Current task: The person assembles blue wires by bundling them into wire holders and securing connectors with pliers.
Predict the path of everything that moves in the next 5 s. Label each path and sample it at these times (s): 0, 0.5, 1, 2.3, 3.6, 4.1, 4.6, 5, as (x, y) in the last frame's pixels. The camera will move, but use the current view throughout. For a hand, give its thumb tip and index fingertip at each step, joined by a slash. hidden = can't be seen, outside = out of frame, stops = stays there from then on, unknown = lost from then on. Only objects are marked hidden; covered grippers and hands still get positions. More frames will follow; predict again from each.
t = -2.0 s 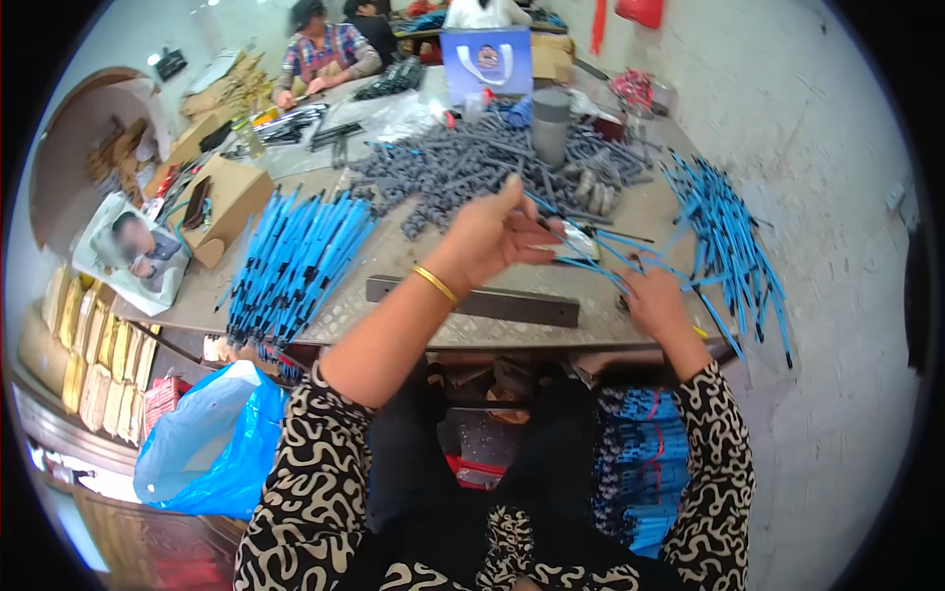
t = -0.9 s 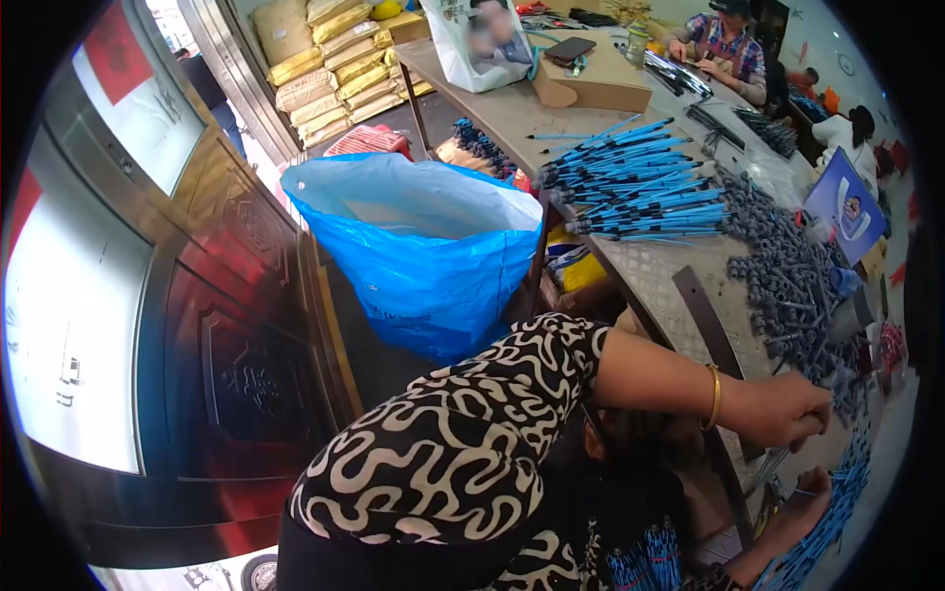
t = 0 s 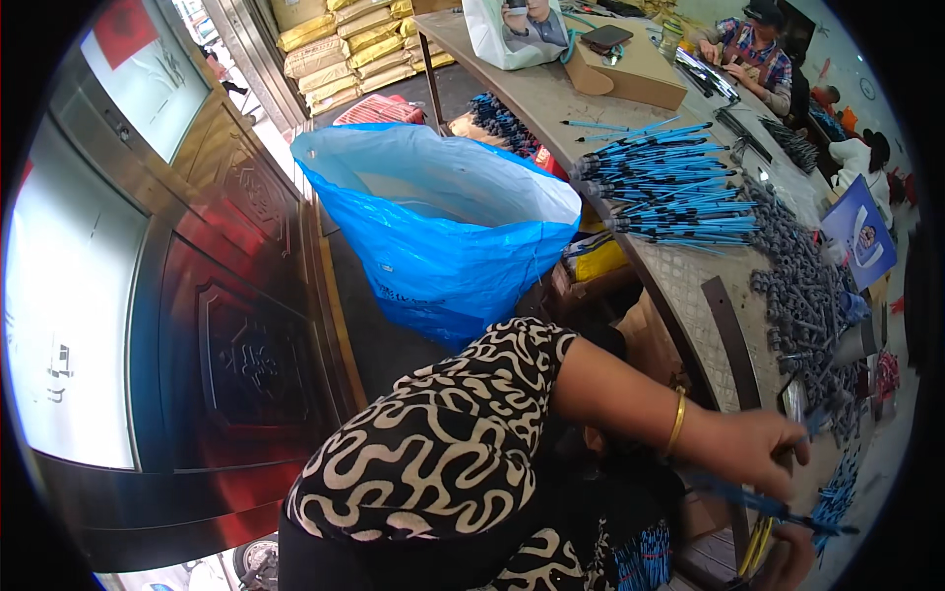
bunch of blue wires with black tips: (768, 505) (749, 409) (744, 394) (702, 475) (741, 435) (744, 492) (748, 461) (753, 473)
left hand: (785, 486)/(789, 479) (756, 387)/(761, 386) (740, 381)/(747, 369) (699, 469)/(700, 481) (770, 413)/(774, 403) (762, 451)/(774, 455) (768, 454)/(777, 454) (777, 453)/(784, 454)
right hand: (784, 536)/(779, 524) (753, 464)/(744, 440) (725, 466)/(731, 451) (806, 539)/(816, 530) (698, 493)/(688, 479) (757, 579)/(763, 582) outside (681, 566)/(652, 581)

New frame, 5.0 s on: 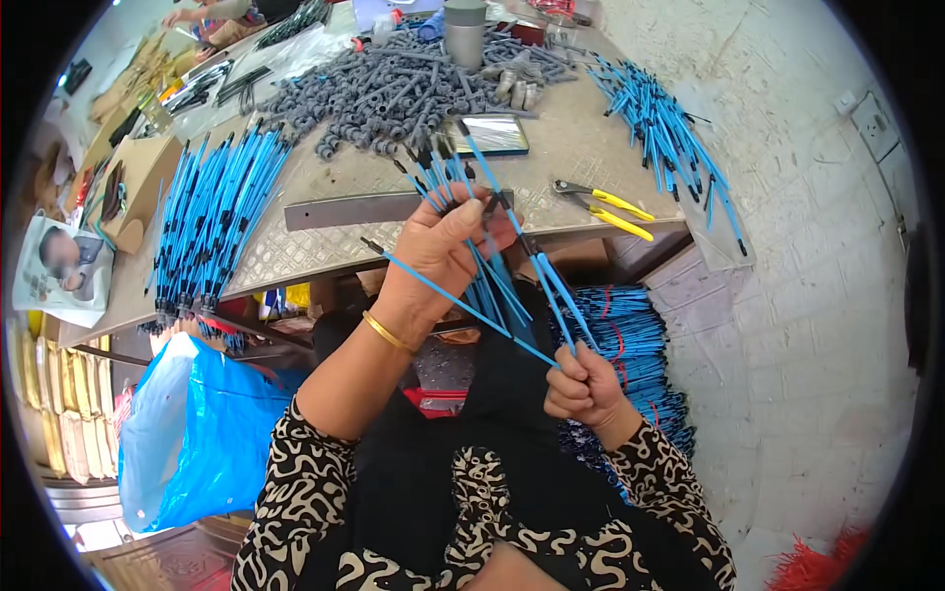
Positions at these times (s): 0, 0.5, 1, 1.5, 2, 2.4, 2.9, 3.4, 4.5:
bunch of blue wires with black tips: (475, 244) (456, 226) (407, 231) (405, 247) (345, 229) (390, 236) (371, 275) (371, 227) (423, 243)
left hand: (462, 206)/(475, 189) (448, 210)/(450, 194) (403, 214)/(415, 205) (409, 220)/(408, 199) (360, 206)/(349, 196) (367, 226)/(366, 209) (341, 299)/(353, 291) (377, 212)/(376, 182) (376, 239)/(395, 200)
right hand: (584, 338)/(587, 377) (618, 269)/(600, 260) (687, 169)/(693, 165) (570, 241)/(556, 263) (475, 328)/(476, 319) (522, 299)/(514, 266) (640, 116)/(648, 126) (593, 130)/(604, 150) (638, 176)/(643, 163)

